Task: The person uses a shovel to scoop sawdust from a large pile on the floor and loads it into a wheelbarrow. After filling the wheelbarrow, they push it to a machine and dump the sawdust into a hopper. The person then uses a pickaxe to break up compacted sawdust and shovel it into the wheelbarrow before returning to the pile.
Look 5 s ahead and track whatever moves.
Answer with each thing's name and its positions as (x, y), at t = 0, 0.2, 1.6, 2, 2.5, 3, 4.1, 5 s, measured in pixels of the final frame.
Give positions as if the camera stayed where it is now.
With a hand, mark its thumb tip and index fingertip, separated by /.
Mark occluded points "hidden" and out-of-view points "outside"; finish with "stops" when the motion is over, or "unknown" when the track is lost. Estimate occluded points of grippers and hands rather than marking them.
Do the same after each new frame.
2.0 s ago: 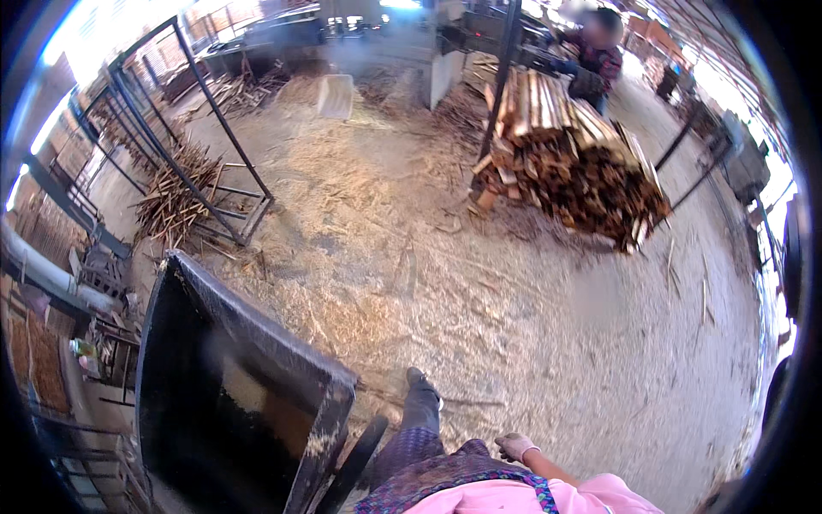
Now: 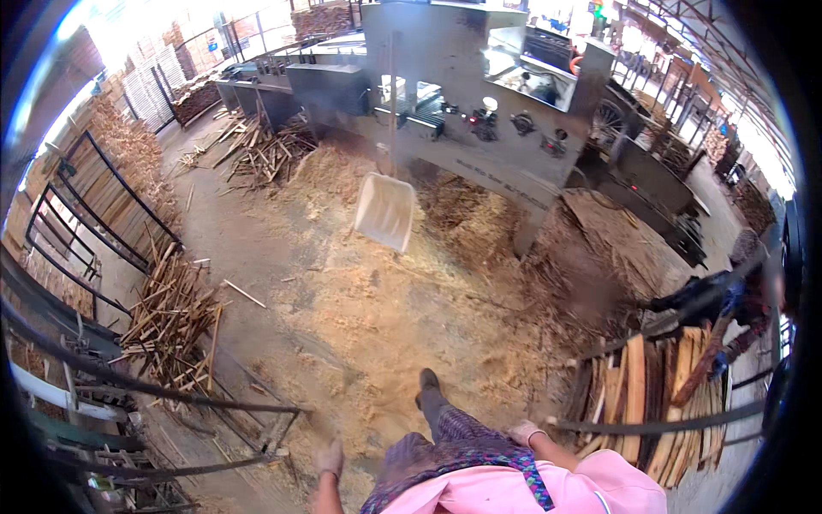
white scoop shovel with wooden handle: (390, 173) (390, 173) (413, 162) (402, 166) (346, 208) (309, 399) outside hidden
left hand: (338, 442)/(331, 438) (367, 458)/(364, 461) (412, 340)/(415, 356) (435, 353)/(437, 366) (408, 354)/(403, 360) (312, 375)/(286, 410) outside outside
right hand: (509, 434)/(509, 433) (494, 366)/(504, 373) (413, 87)/(417, 95) (402, 96)/(402, 98) (306, 197)/(306, 190) (273, 331)/(267, 327) (209, 430)/(196, 427) outside

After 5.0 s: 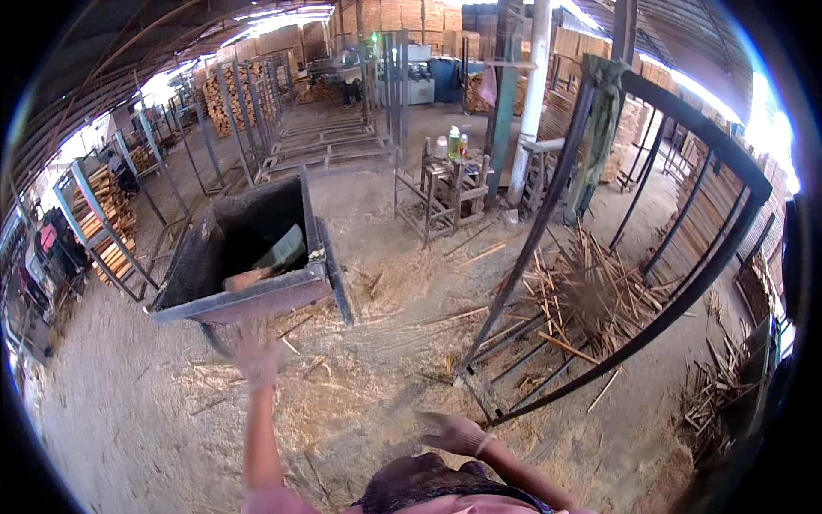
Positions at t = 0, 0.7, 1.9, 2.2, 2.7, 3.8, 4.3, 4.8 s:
left hand: (270, 334)/(244, 320) (457, 470)/(446, 465) (639, 383)/(632, 380) (647, 378)/(640, 377) (688, 339)/(683, 340) (724, 347)/(721, 348) (721, 343)/(717, 343) (755, 344)/(754, 345)
right hand: (421, 440)/(422, 414) (544, 513)/outside (643, 473)/(633, 482) (691, 439)/(686, 447) (689, 435)/(684, 438) (695, 410)/(689, 411) (724, 390)/(719, 396) (723, 384)/(718, 388)

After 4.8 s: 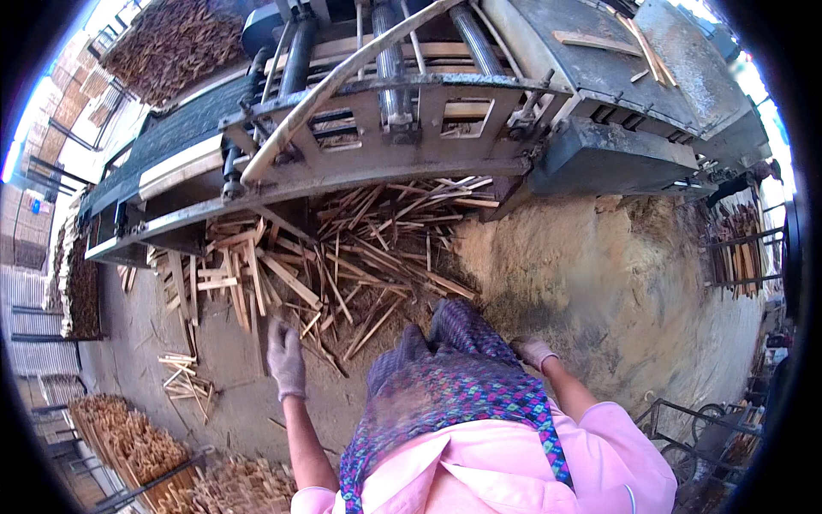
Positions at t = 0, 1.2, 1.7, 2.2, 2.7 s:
pickaxe with long wooden handle: (340, 76) (453, 56) (454, 147) (334, 375) (469, 310)
left hand: (294, 333)/(280, 322) (401, 213)/(386, 180) (438, 382)/(430, 374) (512, 473)/(503, 474) (492, 478)/(481, 476)
right hand: (512, 349)/(512, 346) (463, 174)/(436, 177) (440, 250)/(440, 260) (376, 448)/(385, 448) (443, 342)/(446, 346)

